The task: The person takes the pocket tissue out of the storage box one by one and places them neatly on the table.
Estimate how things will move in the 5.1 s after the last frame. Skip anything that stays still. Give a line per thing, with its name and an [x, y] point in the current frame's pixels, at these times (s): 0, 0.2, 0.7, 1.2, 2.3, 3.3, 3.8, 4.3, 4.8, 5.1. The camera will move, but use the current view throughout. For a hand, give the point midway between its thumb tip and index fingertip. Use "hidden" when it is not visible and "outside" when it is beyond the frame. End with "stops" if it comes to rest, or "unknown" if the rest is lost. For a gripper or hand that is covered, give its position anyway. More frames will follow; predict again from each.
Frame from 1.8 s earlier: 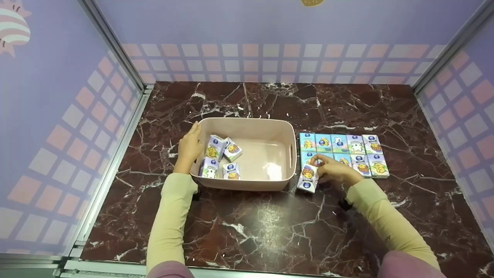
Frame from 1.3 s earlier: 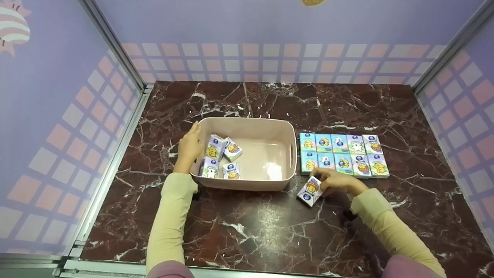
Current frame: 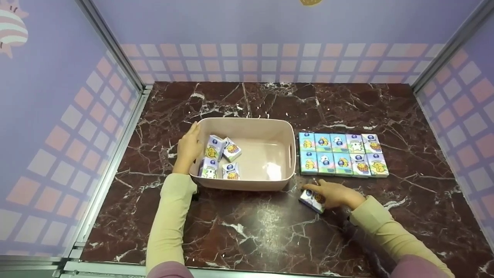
purple pocket tissue pack with orange cartoon: [313, 200] [312, 196] [312, 186] [309, 184] stops
right hand: [310, 193] [311, 189] [310, 183] [308, 182] [293, 144] [241, 128] [232, 143] [233, 161] stops

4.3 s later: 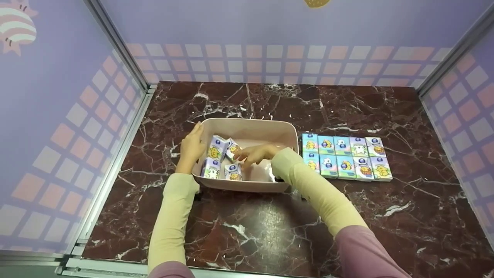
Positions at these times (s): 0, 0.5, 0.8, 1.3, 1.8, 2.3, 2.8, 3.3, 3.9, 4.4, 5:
purple pocket tissue pack with orange cartoon: [233, 173] [234, 173] [237, 173] [238, 173] [241, 170] [247, 140] [278, 142] [317, 167] [333, 187] [330, 189] [328, 188]
right hand: [236, 162] [235, 164] [235, 162] [234, 163] [242, 160] [249, 134] [278, 132] [312, 152] [329, 173] [328, 175] [325, 188]

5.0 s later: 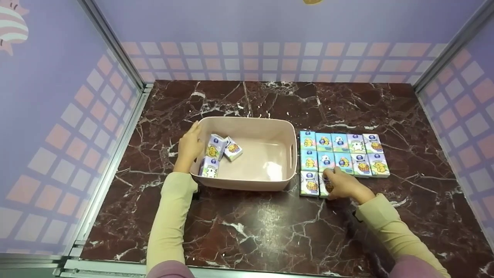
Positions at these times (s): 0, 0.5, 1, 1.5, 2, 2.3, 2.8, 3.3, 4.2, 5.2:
right hand: [323, 185] [304, 186] [300, 190] [291, 148] [262, 133] [249, 129] [239, 128] [238, 134] [232, 145] [226, 140]

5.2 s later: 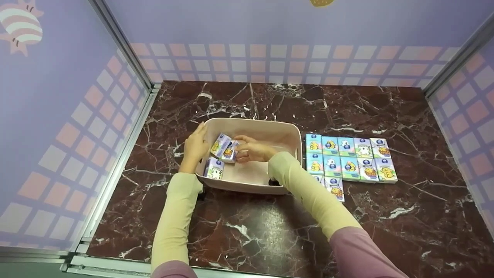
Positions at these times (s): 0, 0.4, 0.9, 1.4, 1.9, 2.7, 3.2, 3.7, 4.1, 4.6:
purple pocket tissue pack with orange cartoon: [230, 151] [228, 153] [229, 153] [236, 151] [240, 142] [287, 139] [326, 152] [353, 171] [356, 188] [355, 193]
right hand: [231, 142] [231, 141] [224, 152] [232, 153] [243, 141] [294, 142] [330, 156] [354, 165] [359, 183] [358, 194]

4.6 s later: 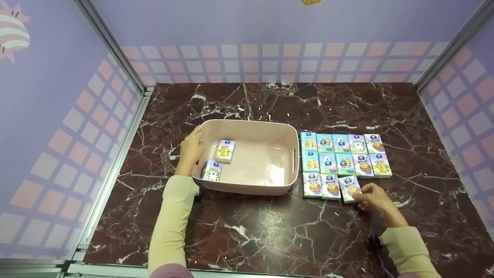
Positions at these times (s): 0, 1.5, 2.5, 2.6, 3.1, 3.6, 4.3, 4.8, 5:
right hand: [354, 190] [305, 189] [313, 157] [307, 151] [274, 136] [246, 131] [233, 127] [236, 135] [235, 139]

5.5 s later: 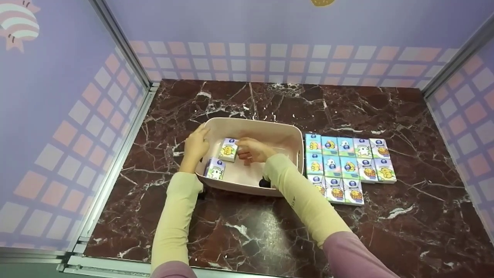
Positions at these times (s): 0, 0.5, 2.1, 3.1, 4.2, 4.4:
purple pocket tissue pack with yellow cartoon: [228, 149] [224, 149] [219, 148] [223, 154] [220, 158] [221, 158]
pale pink plastic storage box: [251, 157] [251, 157] [251, 157] [253, 161] [256, 166] [256, 166]
right hand: [233, 140] [231, 137] [223, 137] [223, 146] [220, 152] [219, 155]

